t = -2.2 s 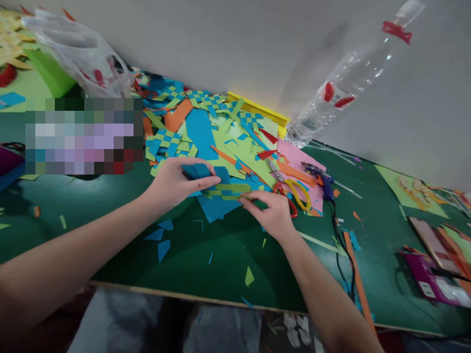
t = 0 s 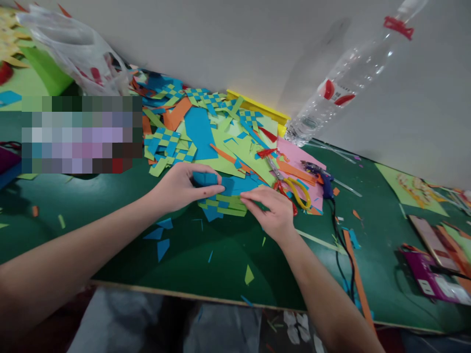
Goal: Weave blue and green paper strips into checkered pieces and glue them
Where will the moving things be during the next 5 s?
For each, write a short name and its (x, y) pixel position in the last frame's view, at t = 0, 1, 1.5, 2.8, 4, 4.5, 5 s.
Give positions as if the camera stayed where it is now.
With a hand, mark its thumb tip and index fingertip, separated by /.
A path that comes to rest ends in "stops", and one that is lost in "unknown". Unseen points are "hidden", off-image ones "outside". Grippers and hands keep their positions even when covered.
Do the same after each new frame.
blue and green partly woven paper piece: (221, 196) (221, 198) (224, 196) (224, 194) (221, 193) (223, 190) (230, 187)
left hand: (225, 190)/(219, 188) (224, 191)/(219, 189) (225, 191)/(225, 177) (225, 188)/(212, 187) (225, 188)/(214, 187) (224, 178)/(221, 181) (222, 185)/(213, 188)
right hand: (244, 199)/(239, 199) (239, 203)/(235, 201) (240, 202)/(235, 201) (243, 200)/(237, 195) (238, 205)/(233, 191) (243, 199)/(235, 194) (250, 193)/(243, 189)

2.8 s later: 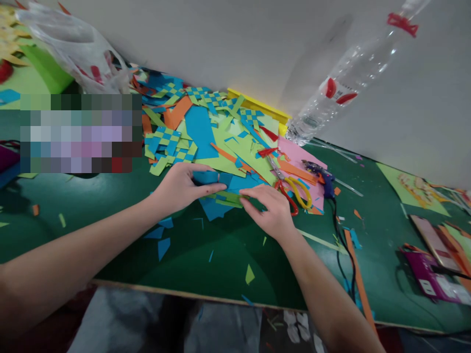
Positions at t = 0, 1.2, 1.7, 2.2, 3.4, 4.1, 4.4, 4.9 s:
blue and green partly woven paper piece: (224, 193) (222, 192) (224, 189) (231, 186) (236, 212) (237, 213) (237, 213) (242, 209)
left hand: (226, 187)/(213, 187) (226, 187)/(215, 186) (225, 178)/(222, 180) (223, 184)/(214, 187) (233, 212)/(229, 204) (233, 196)/(231, 203) (232, 197)/(227, 206) (233, 202)/(233, 193)
right hand: (244, 200)/(238, 194) (239, 204)/(234, 190) (244, 198)/(236, 193) (251, 193)/(244, 188) (240, 203)/(245, 199) (246, 196)/(256, 211) (247, 197)/(256, 211) (255, 191)/(266, 207)

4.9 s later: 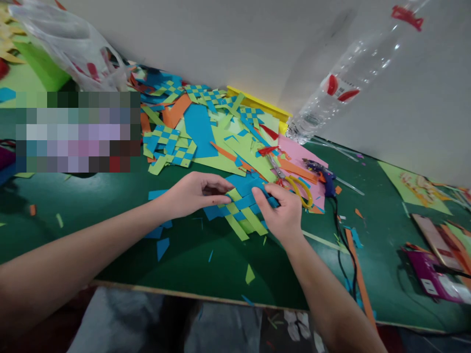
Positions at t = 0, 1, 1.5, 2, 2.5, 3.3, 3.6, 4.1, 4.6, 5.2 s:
blue and green partly woven paper piece: (242, 209) (241, 190) (237, 177) (229, 191) (224, 191) (220, 186) (220, 185) (219, 184) (219, 181) (223, 178)
left hand: (233, 201)/(233, 192) (226, 188)/(222, 185) (226, 182)/(222, 173) (229, 190)/(221, 192) unknown
right hand: (255, 190)/(266, 207) (269, 183)/(248, 178) (255, 184)/(252, 186) (244, 196)/(240, 196) (241, 198)/(237, 199) (243, 195)/(247, 202) (245, 195)/(244, 196) (240, 201)/(243, 189) (241, 197)/(244, 207) (244, 197)/(246, 203)

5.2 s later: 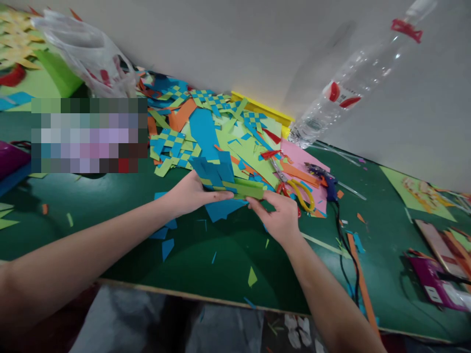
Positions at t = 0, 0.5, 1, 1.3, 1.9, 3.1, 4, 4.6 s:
left hand: (235, 195)/(236, 181) (234, 194)/(233, 181) (233, 193)/(231, 180) (234, 193)/(232, 181) (235, 200)/(235, 191) (235, 198)/(234, 190) (233, 195)/(229, 190) (233, 193)/(225, 191)
right hand: (248, 200)/(250, 206) (246, 199)/(252, 211) (247, 199)/(251, 210) (249, 198)/(251, 209) (249, 197)/(248, 197) (252, 195)/(250, 197) (247, 199)/(262, 213) (247, 200)/(256, 213)

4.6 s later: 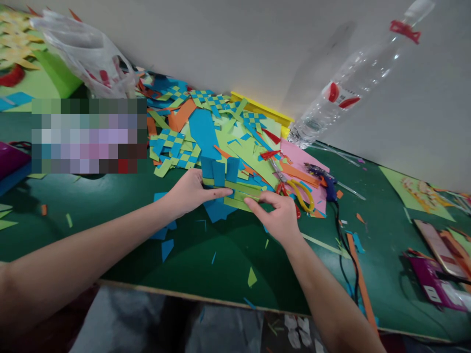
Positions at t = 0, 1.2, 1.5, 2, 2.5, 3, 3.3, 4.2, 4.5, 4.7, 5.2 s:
left hand: (232, 194)/(225, 191) (233, 189)/(220, 196) (233, 190)/(205, 198) (233, 191)/(200, 195) (228, 180)/(217, 188) (227, 182)/(210, 189) (228, 183)/(219, 183) (223, 180)/(215, 184) (223, 183)/(218, 182) (224, 185)/(220, 181) unknown
right hand: (246, 200)/(256, 213) (247, 200)/(244, 202) (245, 202)/(241, 192) (249, 203)/(237, 199) (253, 196)/(244, 191) stops

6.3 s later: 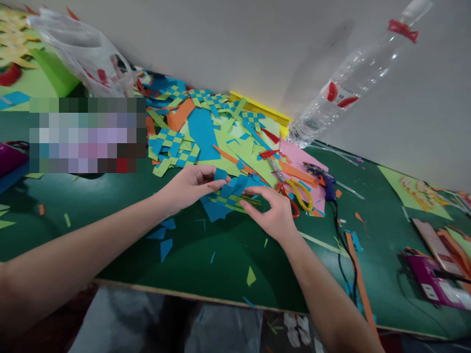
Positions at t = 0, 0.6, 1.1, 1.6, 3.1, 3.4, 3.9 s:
left hand: (229, 183)/(229, 183) (225, 177)/(230, 176) (228, 189)/(200, 193) (233, 193)/(223, 195) (228, 185)/(219, 188) (227, 184)/(220, 186) (228, 185)/(215, 190)

